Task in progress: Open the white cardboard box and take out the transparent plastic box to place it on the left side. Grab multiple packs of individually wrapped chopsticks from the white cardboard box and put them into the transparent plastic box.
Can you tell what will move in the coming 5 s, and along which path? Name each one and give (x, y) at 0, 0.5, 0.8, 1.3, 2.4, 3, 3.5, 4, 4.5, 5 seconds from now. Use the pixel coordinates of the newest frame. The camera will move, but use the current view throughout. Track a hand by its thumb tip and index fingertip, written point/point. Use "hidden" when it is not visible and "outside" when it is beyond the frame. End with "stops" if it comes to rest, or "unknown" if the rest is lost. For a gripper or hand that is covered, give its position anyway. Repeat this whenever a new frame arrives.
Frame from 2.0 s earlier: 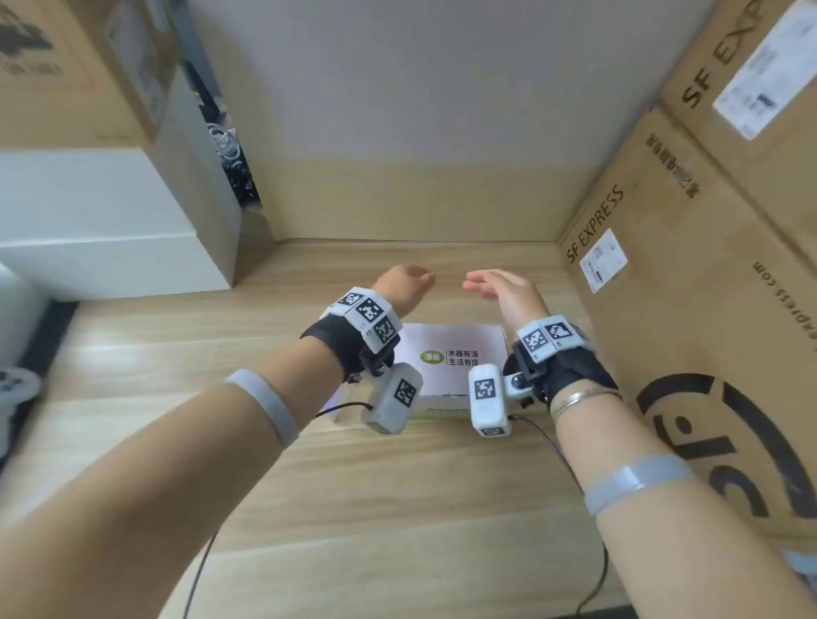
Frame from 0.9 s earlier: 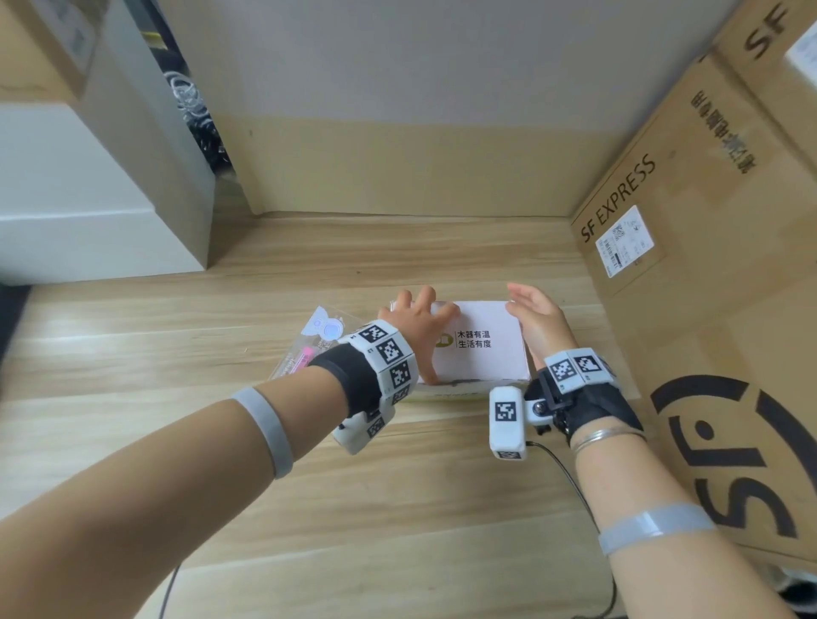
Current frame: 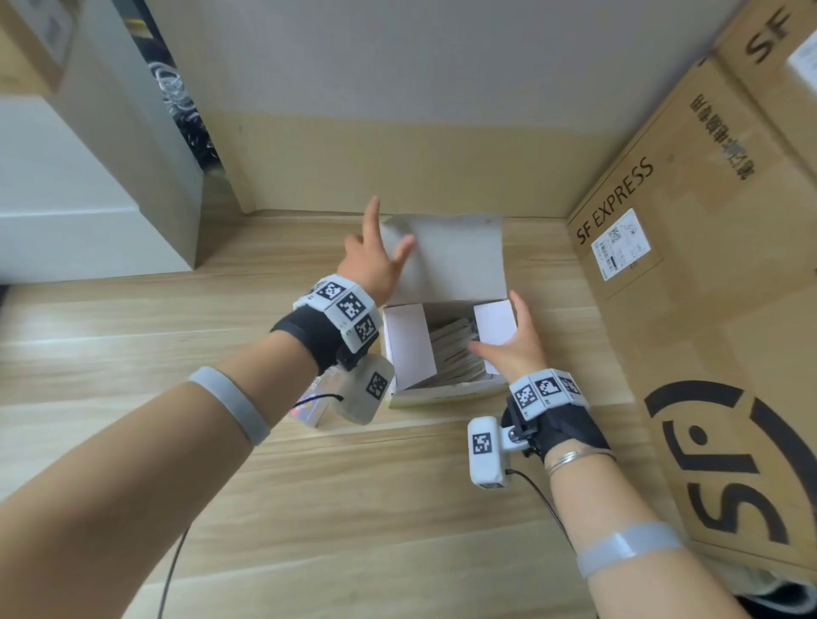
white cardboard box: (449, 345) (461, 345) (447, 344) (437, 343) (452, 337) (452, 337) (454, 340) (462, 337) (472, 326) (474, 326)
transparent plastic box: (314, 401) (314, 401) (314, 401) hidden (283, 315) (302, 334) stops
left hand: (418, 235)/(378, 198) (427, 332)/(445, 295) (379, 331)/(420, 284) (386, 348)/(397, 270) (274, 253)/(284, 276) (321, 276)/(318, 272) (412, 327)/(404, 281) (399, 317)/(375, 285) (392, 315)/(405, 303) (395, 317)/(409, 308)
right hand: (472, 346)/(510, 293) (534, 329)/(537, 308) (516, 337)/(522, 294) (475, 319)/(478, 282) (346, 287)/(340, 289) (401, 307)/(382, 311) (443, 319)/(432, 317) (440, 339)/(430, 318) (441, 359)/(441, 339) (447, 357)/(444, 352)

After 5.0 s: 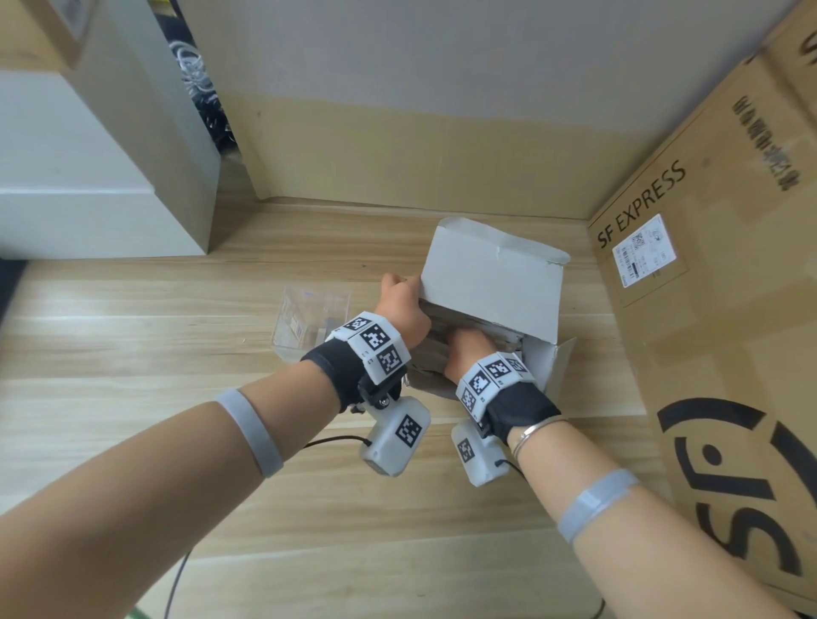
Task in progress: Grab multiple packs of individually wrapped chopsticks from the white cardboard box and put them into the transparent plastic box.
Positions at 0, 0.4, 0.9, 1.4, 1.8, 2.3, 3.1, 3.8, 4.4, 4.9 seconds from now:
white cardboard box: (485, 329) (480, 328) (464, 335) (463, 326) (463, 326) (463, 326) (463, 326) (470, 331) (478, 329) (477, 333)
bunch of wrapped chopsticks: hidden (462, 328) (474, 315) (404, 258) (328, 252) (326, 301) (321, 307) (317, 312) stops
left hand: (405, 314)/(420, 306) (404, 317)/(412, 279) (401, 311)/(410, 272) (331, 273)/(359, 250) (308, 276)/(314, 281) (307, 276)/(309, 287) (363, 265)/(380, 249) (408, 314)/(398, 272) (399, 313)/(416, 294) (397, 316)/(416, 294)
right hand: (456, 358)/(453, 352) (467, 348)/(459, 348) (448, 299)/(460, 323) (376, 245)/(385, 260) (308, 241)/(307, 249) (306, 308)/(311, 281) (398, 280)/(395, 285) (450, 323)/(439, 320) (436, 359)/(439, 325) (442, 362)/(444, 348)

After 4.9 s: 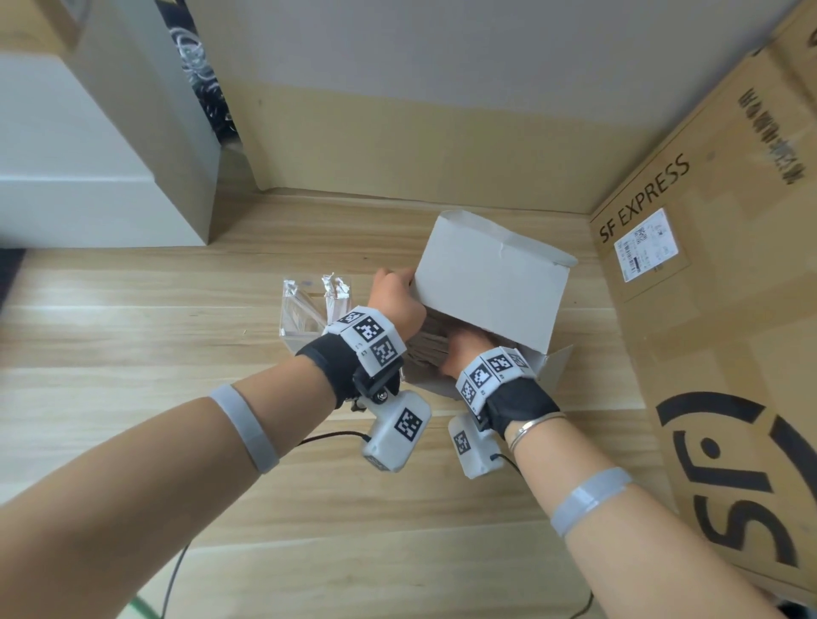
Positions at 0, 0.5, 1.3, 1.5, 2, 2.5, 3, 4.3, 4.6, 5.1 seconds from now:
white cardboard box: (480, 325) (478, 321) (457, 329) (443, 324) (458, 316) (458, 316) (458, 316) (472, 325) (486, 318) (486, 325)
bunch of wrapped chopsticks: hidden hidden (462, 299) (466, 281) (355, 231) (331, 297) (317, 308) hidden hidden hidden
left hand: (400, 307)/(419, 286) (399, 305)/(415, 284) (393, 304)/(411, 269) (380, 285)/(407, 265) (309, 287)/(324, 265) (281, 280)/(306, 276) (293, 285)/(312, 275) (415, 311)/(381, 273) (411, 308)/(420, 265) (408, 317)/(421, 269)
right hand: (443, 355)/(445, 341) (447, 367)/(448, 359) (443, 297)/(439, 293) (443, 267)/(442, 274) (321, 209)/(325, 218) (326, 313)/(321, 275) (324, 302)/(325, 300) (455, 326)/(447, 324) (444, 346)/(441, 321) (448, 343)/(449, 320)

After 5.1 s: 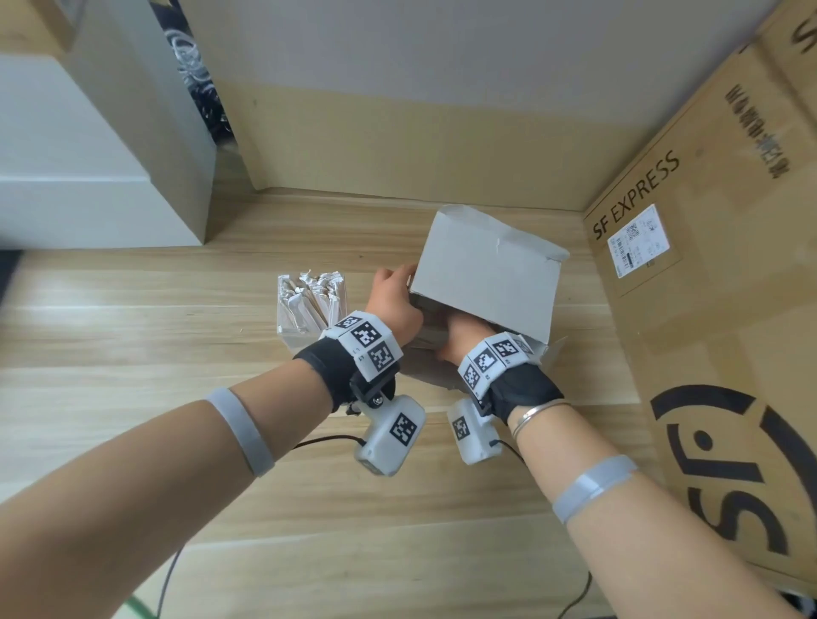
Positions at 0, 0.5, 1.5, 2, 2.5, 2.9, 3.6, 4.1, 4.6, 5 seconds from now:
white cardboard box: (479, 319) (471, 317) (465, 324) (453, 317) (434, 316) (432, 308) stops
bunch of wrapped chopsticks: hidden hidden hidden (449, 327) (449, 289) (394, 248) (337, 252) (317, 292) (321, 295) (314, 297)
left hand: (402, 313)/(415, 266) (396, 316)/(409, 268) (395, 321)/(399, 278) (383, 313)/(389, 275) (370, 297)/(384, 250) (322, 276)/(346, 248) (301, 277)/(313, 272) (292, 276)/(307, 269) (298, 278)/(316, 274) (309, 258)/(317, 276)
right hand: (443, 340)/(443, 317) (441, 351)/(441, 341) (438, 370)/(439, 362) (426, 338)/(436, 334) (427, 265)/(429, 289) (375, 220)/(374, 252) (329, 213)/(325, 230) (291, 305)/(300, 245) (307, 294)/(304, 290) (314, 289)/(315, 270)

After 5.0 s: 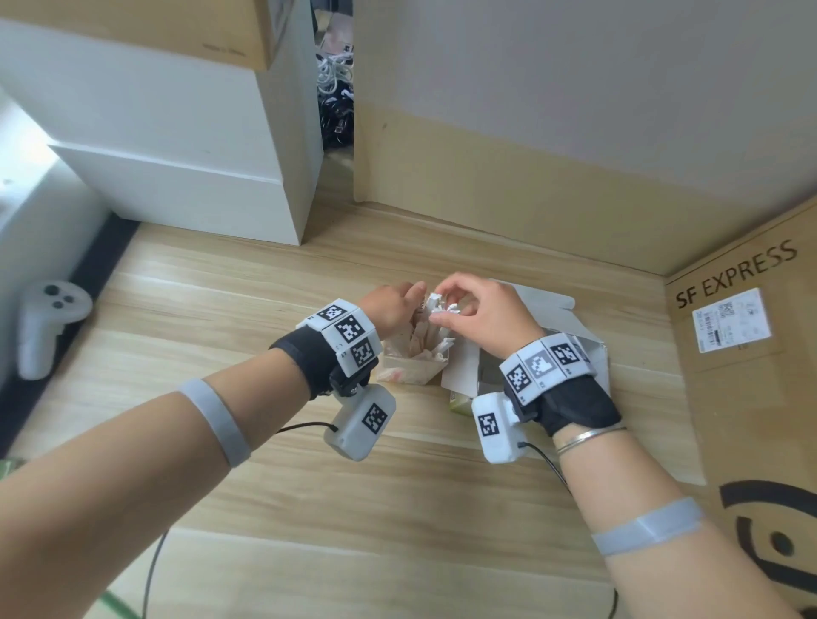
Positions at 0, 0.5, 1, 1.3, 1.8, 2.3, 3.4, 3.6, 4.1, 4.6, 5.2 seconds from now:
white cardboard box: (543, 354) (543, 354) (543, 354) (543, 354) (543, 354) (563, 372) (581, 369) (580, 370) (565, 373) (545, 376) (541, 370)
bunch of wrapped chopsticks: hidden hidden hidden hidden hidden hidden hidden hidden (527, 365) (555, 342) (496, 286)
left hand: (420, 283)/(416, 299) (436, 286)/(427, 300) (430, 302)/(428, 299) (440, 304)/(433, 288) (503, 342)/(503, 302) (487, 345)/(485, 280) (486, 350)/(509, 312) (486, 349)/(509, 309) (487, 353)/(495, 307) (474, 347)/(493, 304) (437, 328)/(435, 293)
right hand: (427, 316)/(431, 298) (429, 326)/(439, 318) (426, 345)/(435, 338) (451, 318)/(457, 320) (517, 345)/(515, 349) (530, 369)/(520, 370) (521, 378)/(519, 363) (513, 389)/(517, 374) (524, 369)/(515, 374) (533, 315)/(543, 337) (493, 244)/(487, 260)

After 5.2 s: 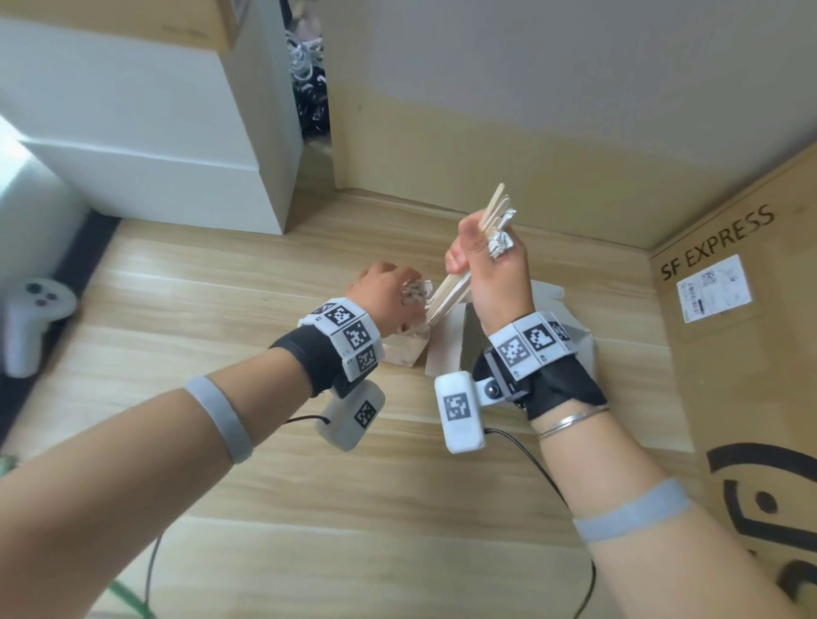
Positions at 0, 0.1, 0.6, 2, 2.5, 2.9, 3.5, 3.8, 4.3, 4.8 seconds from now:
white cardboard box: (521, 345) (521, 345) (521, 345) (521, 345) (521, 345) (521, 345) (521, 345) (534, 354) (558, 344) (572, 326)
bunch of wrapped chopsticks: (470, 258) (460, 256) (420, 296) hidden hidden hidden hidden hidden hidden hidden
left hand: (421, 308)/(418, 274) (408, 301)/(414, 274) (398, 291)/(408, 281) (421, 255)/(418, 266) (420, 286)/(417, 270) (437, 309)/(428, 271) (473, 300)/(478, 271) (473, 326)/(477, 275) (474, 325)/(501, 252) (480, 312)/(500, 251)
right hand: (463, 214)/(461, 233) (457, 210)/(455, 231) (399, 276)/(410, 278) (421, 292)/(412, 290) (424, 298)/(426, 296) (437, 291)/(434, 297) (484, 300)/(474, 307) (509, 323)/(499, 331) (512, 339)/(502, 343) (523, 344)/(520, 330)

